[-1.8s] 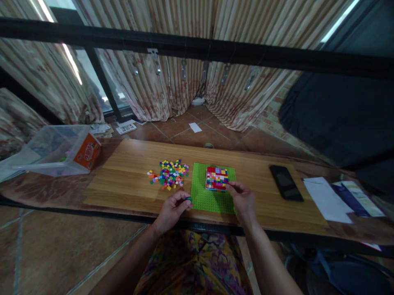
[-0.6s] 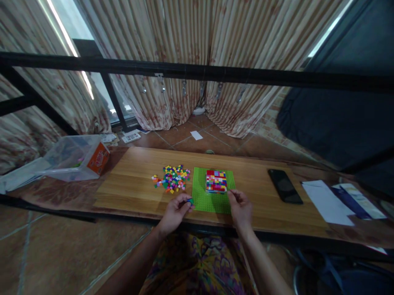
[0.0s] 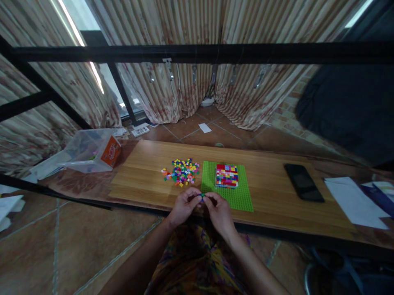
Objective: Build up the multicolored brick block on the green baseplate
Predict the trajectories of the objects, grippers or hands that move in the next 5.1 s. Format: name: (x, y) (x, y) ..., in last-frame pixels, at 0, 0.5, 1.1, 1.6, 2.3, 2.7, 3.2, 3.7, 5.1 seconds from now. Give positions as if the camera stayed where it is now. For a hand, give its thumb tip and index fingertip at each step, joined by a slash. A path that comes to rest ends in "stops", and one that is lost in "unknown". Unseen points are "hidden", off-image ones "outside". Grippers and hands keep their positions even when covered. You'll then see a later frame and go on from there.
small green brick: (203, 195) (202, 197) (238, 180) (239, 180) (238, 179) (238, 180) hidden hidden hidden
small blue brick: hidden (200, 200) (201, 196) (201, 195) (201, 196) (201, 196) (202, 195) (202, 198) (237, 183)
right hand: (205, 197)/(202, 198) (206, 200)/(203, 202) (240, 181)/(237, 181) (240, 183)/(236, 182) (239, 180)/(238, 180) (238, 180)/(237, 181) (237, 182)/(234, 183) (205, 197)/(202, 198) (238, 183)/(238, 183)

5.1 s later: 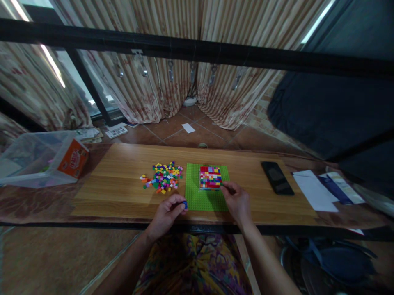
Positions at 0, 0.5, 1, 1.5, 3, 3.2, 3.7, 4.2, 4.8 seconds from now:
small dark blue brick: (185, 204) (186, 204) (185, 204) (185, 204) (189, 207) (208, 200) (217, 185) (218, 184) hidden
left hand: (186, 205)/(186, 204) (186, 206)/(186, 204) (186, 205)/(186, 204) (187, 205)/(186, 204) (187, 210)/(187, 206) (187, 208)/(187, 205) (186, 207)/(187, 204) (187, 207)/(188, 204) (211, 208)/(211, 190)
right hand: (222, 186)/(221, 185) (221, 187)/(220, 187) (222, 188)/(217, 188) (229, 187)/(225, 184) (195, 209)/(189, 207) (211, 201)/(207, 200) (219, 187)/(215, 185) (219, 185)/(217, 185) (225, 187)/(225, 184)

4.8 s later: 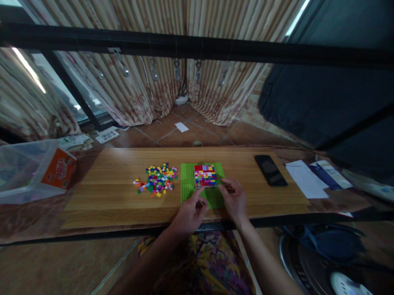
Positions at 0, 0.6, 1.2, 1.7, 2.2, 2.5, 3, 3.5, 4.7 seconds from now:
small yellow brick: hidden hidden (158, 196) (158, 196) (158, 196) (158, 196) (159, 196) (176, 203) (212, 183)
left hand: (207, 207)/(207, 189) (212, 203)/(211, 184) (209, 205)/(209, 184) (186, 209)/(188, 195) (152, 203)/(154, 196) (155, 200)/(157, 194) (153, 199)/(157, 197) (154, 198)/(156, 193) (155, 197)/(155, 192)
right hand: (220, 184)/(220, 181) (214, 180)/(214, 177) (217, 178)/(215, 178) (216, 167)/(216, 166) (199, 164)/(200, 163) (200, 167)/(202, 166) (159, 199)/(158, 196) (179, 204)/(177, 205) (218, 189)/(212, 184)

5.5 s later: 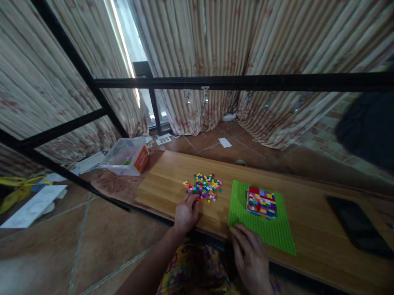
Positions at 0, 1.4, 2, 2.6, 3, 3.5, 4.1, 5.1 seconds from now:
small orange brick: (188, 186) hidden (204, 203) (224, 238) (231, 239) (251, 234) (258, 207) (259, 207)
left hand: (196, 202)/(200, 198) (191, 189)/(195, 187) (200, 207)/(205, 204) (224, 239)/(220, 240) (231, 240)/(227, 244) (213, 211)/(213, 212) (210, 199)/(211, 197) (210, 199)/(211, 197)
right hand: (237, 241)/(232, 230) (224, 253)/(216, 246) (224, 240)/(219, 233) (222, 242)/(219, 240) (230, 243)/(229, 241) (251, 237)/(247, 230) (261, 209)/(258, 207) (262, 209)/(258, 207)

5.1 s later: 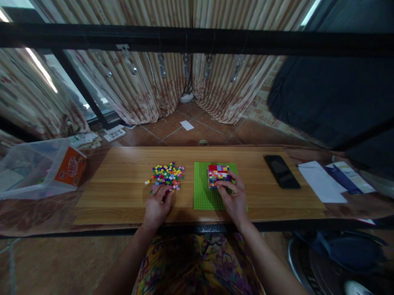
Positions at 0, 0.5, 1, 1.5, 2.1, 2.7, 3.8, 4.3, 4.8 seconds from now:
small pink brick: hidden hidden (170, 191) (200, 193) (208, 184) (206, 183) hidden hidden hidden
left hand: (172, 192)/(173, 189) (171, 192)/(174, 190) (169, 193)/(172, 190) (200, 194)/(203, 197) (207, 187)/(209, 188) (207, 188)/(206, 184) stops
right hand: (220, 185)/(217, 185) (220, 186)/(218, 184) (239, 188)/(236, 183) (226, 183)/(225, 175) (223, 185)/(222, 176) (219, 184)/(223, 174) (212, 184)/(222, 170) stops

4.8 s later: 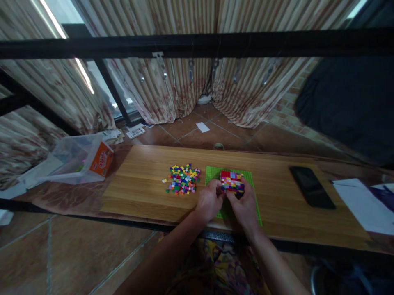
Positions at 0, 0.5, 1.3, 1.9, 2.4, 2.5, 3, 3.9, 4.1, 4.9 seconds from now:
left hand: (223, 194)/(224, 187) (187, 187)/(189, 182) (218, 191)/(221, 191) (225, 190)/(224, 192) (224, 191)/(221, 193) (223, 192)/(221, 193) (223, 192)/(221, 194) (219, 174)/(221, 168) (224, 173)/(225, 166) (223, 181)/(227, 174)
right hand: (229, 190)/(240, 177) (239, 192)/(251, 179) (252, 196)/(258, 186) (251, 195)/(252, 187) (231, 186)/(238, 173) (229, 186)/(237, 172) (229, 187)/(237, 172) (247, 172)/(245, 166) (243, 172)/(239, 166) (239, 180)/(233, 174)

